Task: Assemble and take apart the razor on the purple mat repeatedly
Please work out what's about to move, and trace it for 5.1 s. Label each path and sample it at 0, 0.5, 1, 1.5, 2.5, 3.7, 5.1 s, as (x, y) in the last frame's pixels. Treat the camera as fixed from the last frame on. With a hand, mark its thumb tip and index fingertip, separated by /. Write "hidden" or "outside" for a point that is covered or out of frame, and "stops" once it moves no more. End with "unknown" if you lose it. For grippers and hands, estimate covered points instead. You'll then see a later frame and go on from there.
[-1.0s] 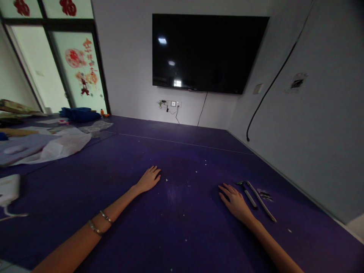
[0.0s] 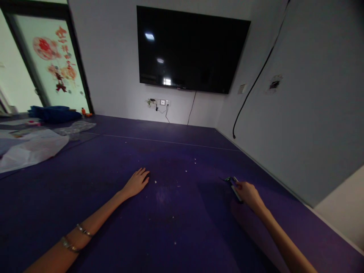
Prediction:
silver and black razor handle: (235, 191) (234, 190) (219, 178) (196, 176) (173, 182) stops
white toothbrush: (243, 190) (243, 190) (243, 190) (243, 190) (245, 194) (185, 182) (183, 183)
small dark razor head: (227, 180) (227, 179) (213, 166) (190, 167) hidden (174, 170) (174, 170)
left hand: (149, 178)/(149, 172) (149, 178)/(150, 172) (175, 173)/(176, 175) (200, 174)/(197, 183) (177, 177)/(174, 176) (176, 182)/(172, 184) (168, 171)/(165, 179)
right hand: (236, 187)/(235, 186) (239, 195)/(235, 197) (223, 183)/(220, 184) (202, 187)/(196, 184) (250, 197)/(252, 197) (186, 186)/(188, 189) (248, 189)/(248, 182)

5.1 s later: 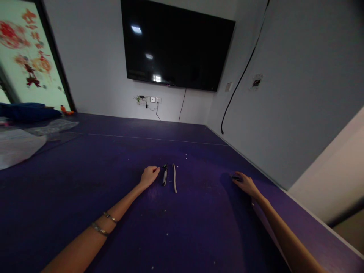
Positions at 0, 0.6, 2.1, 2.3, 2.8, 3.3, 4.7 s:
silver and black razor handle: (165, 176) (165, 176) (165, 176) (165, 176) (165, 176) (165, 176) (159, 169)
clear razor cartridge case: (237, 178) (207, 172) (184, 173) stops
left hand: (160, 168)/(157, 176) (160, 168)/(158, 176) (160, 168)/(158, 177) (160, 168)/(158, 177) (155, 167)/(154, 164) (154, 170)/(153, 165) (161, 161)/(162, 165)
right hand: (234, 179)/(234, 173) (205, 173)/(207, 164) (183, 177)/(184, 167) (183, 178)/(184, 167) (197, 175)/(196, 169) stops

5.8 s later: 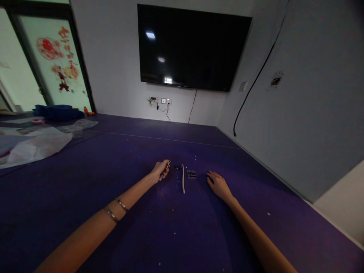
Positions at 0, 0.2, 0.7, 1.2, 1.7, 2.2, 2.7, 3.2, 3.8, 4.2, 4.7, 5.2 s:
silver and black razor handle: (165, 171) (166, 163) (176, 164) (178, 163) (180, 166) (182, 166) (182, 166) (181, 168) (183, 167) (181, 167) stops
white toothbrush: (184, 179) (184, 179) (184, 179) (184, 179) (185, 180) (210, 156) (206, 161) (204, 164) (204, 161) (203, 160) (206, 155) (201, 155)
left hand: (169, 161)/(170, 166) (168, 157)/(172, 159) (180, 160)/(178, 159) (181, 162)/(177, 160) (183, 167)/(181, 164) (185, 169)/(182, 165) (185, 169)/(182, 166) (186, 170)/(184, 167) (186, 170)/(182, 167) (184, 169)/(181, 166) stops
right hand: (208, 178)/(206, 174) (208, 178)/(206, 174) (208, 179)/(206, 174) (192, 176)/(194, 177) (185, 181)/(187, 185) (215, 159)/(210, 159) (215, 165)/(208, 163) (212, 166)/(206, 163) (212, 165)/(206, 162) (210, 165)/(204, 161) (211, 158)/(204, 158) (204, 160)/(197, 155)

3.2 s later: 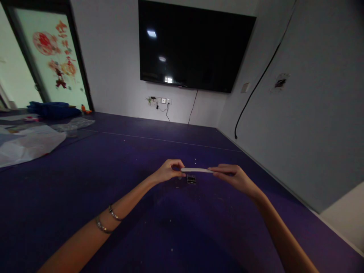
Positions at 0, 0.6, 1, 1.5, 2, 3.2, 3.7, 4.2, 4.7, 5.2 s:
white toothbrush: (206, 171) (206, 167) (205, 167) (208, 160) (202, 161) (201, 167) (201, 167) (201, 168) stops
right hand: (215, 174)/(208, 170) (215, 172)/(208, 168) (213, 172)/(206, 167) (213, 165)/(206, 163) (205, 166)/(198, 160) (205, 170)/(198, 165) (204, 170)/(197, 165) (204, 171)/(198, 166) (206, 173)/(199, 168) (206, 174)/(199, 169)

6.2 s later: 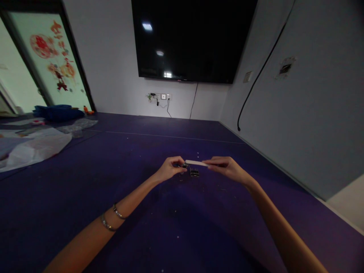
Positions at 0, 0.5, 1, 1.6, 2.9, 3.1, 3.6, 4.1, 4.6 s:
white toothbrush: (205, 164) (206, 162) (204, 164) (205, 162) (208, 163) (208, 165) (210, 155) (204, 168) (201, 176)
left hand: (187, 171)/(184, 168) (188, 171)/(184, 168) (188, 171)/(183, 168) (188, 171)/(184, 169) (188, 171)/(186, 168) (188, 170)/(186, 167) (187, 165)/(185, 164) (181, 160)/(185, 162) (183, 162)/(186, 162)
right hand: (209, 167)/(201, 162) (210, 166)/(202, 162) (209, 167)/(201, 162) (209, 166)/(201, 161) (213, 167)/(205, 163) (212, 169)/(204, 164) (211, 160)/(206, 150) (202, 166)/(198, 157) (198, 174)/(196, 165)

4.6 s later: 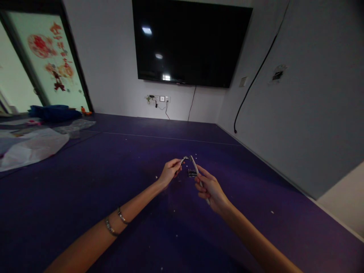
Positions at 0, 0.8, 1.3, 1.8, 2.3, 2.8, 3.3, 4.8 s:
silver and black razor handle: (179, 165) (182, 165) (183, 167) (183, 167) (181, 167) (178, 163) (183, 165) (184, 171)
white toothbrush: (199, 177) (198, 177) (196, 176) (193, 181) (190, 183) (207, 160) (201, 166) (197, 165)
left hand: (182, 163)/(185, 164) (184, 165)/(185, 164) (187, 169)/(185, 168) (187, 169)/(184, 168) (185, 169)/(184, 168) (181, 162)/(184, 165) (184, 164)/(184, 173) (184, 166)/(185, 177)
right hand: (196, 175)/(194, 166) (195, 176)/(194, 166) (193, 176)/(193, 166) (191, 180)/(191, 169) (189, 181)/(189, 170) (207, 156)/(207, 169) (201, 161)/(205, 175) (200, 164)/(200, 177)

